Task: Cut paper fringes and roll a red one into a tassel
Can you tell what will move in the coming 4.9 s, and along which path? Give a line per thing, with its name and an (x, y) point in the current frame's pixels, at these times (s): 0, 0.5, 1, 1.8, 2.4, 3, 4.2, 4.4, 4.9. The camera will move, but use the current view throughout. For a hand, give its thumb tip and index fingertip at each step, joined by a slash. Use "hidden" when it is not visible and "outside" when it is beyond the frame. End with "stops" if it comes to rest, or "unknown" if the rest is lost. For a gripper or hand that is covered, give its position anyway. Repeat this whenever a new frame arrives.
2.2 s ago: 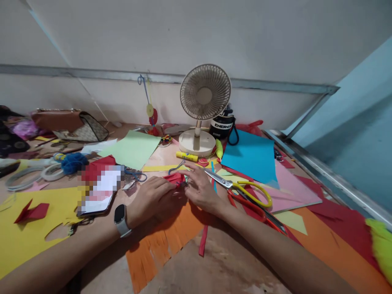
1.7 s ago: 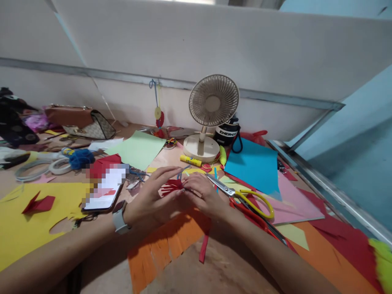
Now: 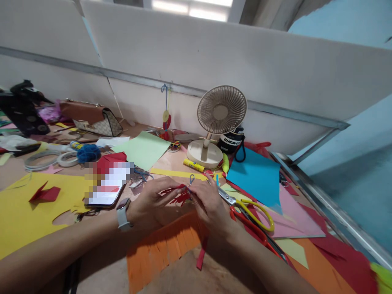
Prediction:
blue yarn with pale green paper discs: (190, 186) (190, 200) (191, 182) (191, 207) (188, 211) stops
left hand: (179, 191)/(185, 189) (182, 191)/(190, 187) (181, 190)/(188, 188) (172, 200)/(186, 193) (174, 204)/(187, 193) (175, 204)/(186, 195) (179, 195)/(186, 193) (180, 193)/(188, 188) (182, 200)/(187, 193)

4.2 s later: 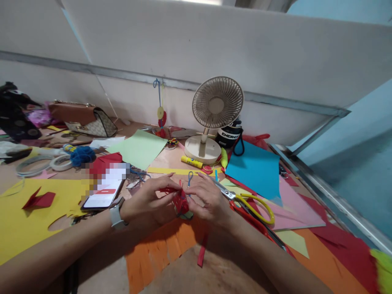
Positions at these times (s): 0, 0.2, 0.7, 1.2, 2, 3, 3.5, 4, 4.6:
blue yarn with pale green paper discs: (187, 213) (188, 212) (186, 212) (187, 212) (190, 214) (192, 206) (191, 181) (192, 210) (191, 210)
left hand: (176, 194)/(183, 191) (176, 192)/(185, 186) (178, 199)/(183, 191) (178, 203)/(184, 197) (177, 200)/(182, 198) (177, 187)/(180, 181) (178, 193)/(182, 195) (177, 195)/(185, 194) (177, 193)/(186, 186)
right hand: (188, 197)/(184, 196) (189, 193)/(186, 192) (189, 197)/(187, 196) (190, 198)/(186, 197) (190, 199)/(185, 199) (189, 192)/(184, 193) (188, 195)/(183, 195) (188, 193)/(186, 188) (189, 192)/(183, 191)

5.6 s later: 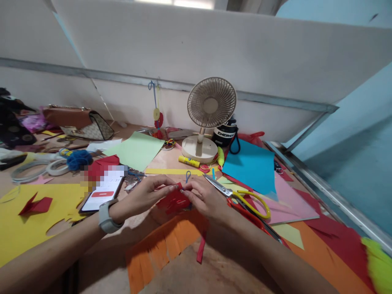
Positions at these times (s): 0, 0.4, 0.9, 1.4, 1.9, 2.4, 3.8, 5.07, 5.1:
red fringed paper tassel: (175, 201) (173, 205) (174, 210) (175, 209) (179, 202) (170, 198) (178, 213) stops
blue yarn with pale green paper discs: (189, 178) (188, 178) (188, 177) (187, 178) (188, 179) (187, 194) (179, 184) stops
left hand: (176, 188)/(180, 191) (176, 190)/(176, 195) (178, 193)/(177, 197) (178, 193)/(178, 196) (177, 195)/(183, 192) (169, 189)/(176, 189) (180, 197)/(181, 200) (182, 196)/(184, 204) (182, 196)/(184, 204)
right hand: (183, 192)/(182, 194) (183, 194)/(180, 196) (183, 194)/(179, 188) (183, 193)/(183, 193) (184, 190)/(185, 190) (188, 184)/(188, 178) (184, 190)/(183, 195) (184, 187)/(187, 193) (185, 186)/(187, 192)

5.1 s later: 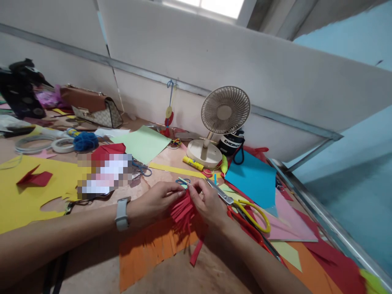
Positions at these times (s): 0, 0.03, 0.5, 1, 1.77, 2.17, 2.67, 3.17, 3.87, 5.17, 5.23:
red fringed paper tassel: (183, 211) (183, 210) (186, 208) (185, 209) (191, 200) (191, 197) (183, 209) (182, 210) (181, 200) (181, 210) (181, 211)
left hand: (188, 193)/(187, 202) (188, 193)/(187, 202) (185, 194)/(191, 198) (185, 194)/(190, 197) (186, 189)/(186, 195) (182, 182)/(184, 179) (184, 187)/(187, 186) (186, 188)/(185, 192) (185, 183)/(184, 185) (180, 195)/(181, 196) (179, 196)/(181, 196)
right hand: (190, 185)/(191, 192) (191, 184)/(191, 191) (188, 187)/(189, 197) (189, 188)/(192, 198) (199, 179)/(202, 189) (200, 178)/(201, 188) (190, 185)/(189, 194) (189, 187)/(186, 193) (190, 186)/(187, 186) (188, 195)/(186, 196) (188, 196)/(186, 196)

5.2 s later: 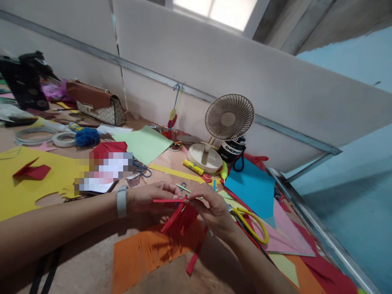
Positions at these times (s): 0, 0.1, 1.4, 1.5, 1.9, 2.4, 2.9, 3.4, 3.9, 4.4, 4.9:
red fringed paper tassel: (181, 215) (181, 216) (187, 204) (187, 203) (187, 203) (184, 209) (182, 211) (183, 208) (186, 210) stops
left hand: (181, 199)/(182, 200) (180, 200)/(181, 200) (183, 182)/(179, 188) (183, 185)/(181, 189) (182, 186)/(183, 184) (185, 192)/(190, 197) (186, 191)/(191, 197) (186, 190)/(188, 194) (186, 191)/(187, 194) (185, 197)/(187, 197) (185, 195)/(185, 194)
right hand: (189, 199)/(187, 201) (188, 200)/(187, 200) (194, 193)/(193, 192) (195, 193)/(194, 192) (194, 192)/(193, 192) (191, 192)/(190, 193) (191, 192)/(190, 190) (193, 191)/(195, 192) (190, 195)/(190, 198) (195, 197)/(190, 203) (194, 197)/(191, 200)

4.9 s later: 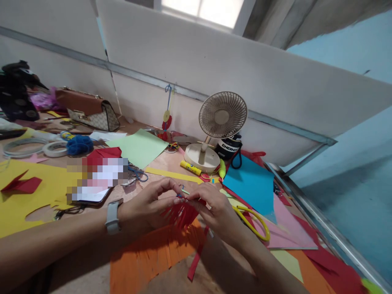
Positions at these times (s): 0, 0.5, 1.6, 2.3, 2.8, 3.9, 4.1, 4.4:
red fringed paper tassel: (183, 213) (186, 216) (179, 204) (184, 196) (186, 198) (181, 204) (183, 204) (184, 212)
blue yarn with pale green paper discs: (183, 192) (182, 194) (183, 211) (179, 206) (175, 215) stops
left hand: (181, 198)/(181, 197) (183, 206)/(181, 204) (183, 194)/(177, 194) (181, 198)/(179, 194) (184, 197)/(178, 196) (182, 192)/(177, 194) (178, 183)/(179, 192) (178, 193)/(189, 190)
right hand: (190, 200)/(187, 203) (189, 200)/(188, 205) (194, 193)/(192, 191) (180, 204)/(180, 205) (187, 205)/(190, 210) (185, 199)/(180, 200) (187, 199)/(183, 199) (187, 200)/(189, 202)

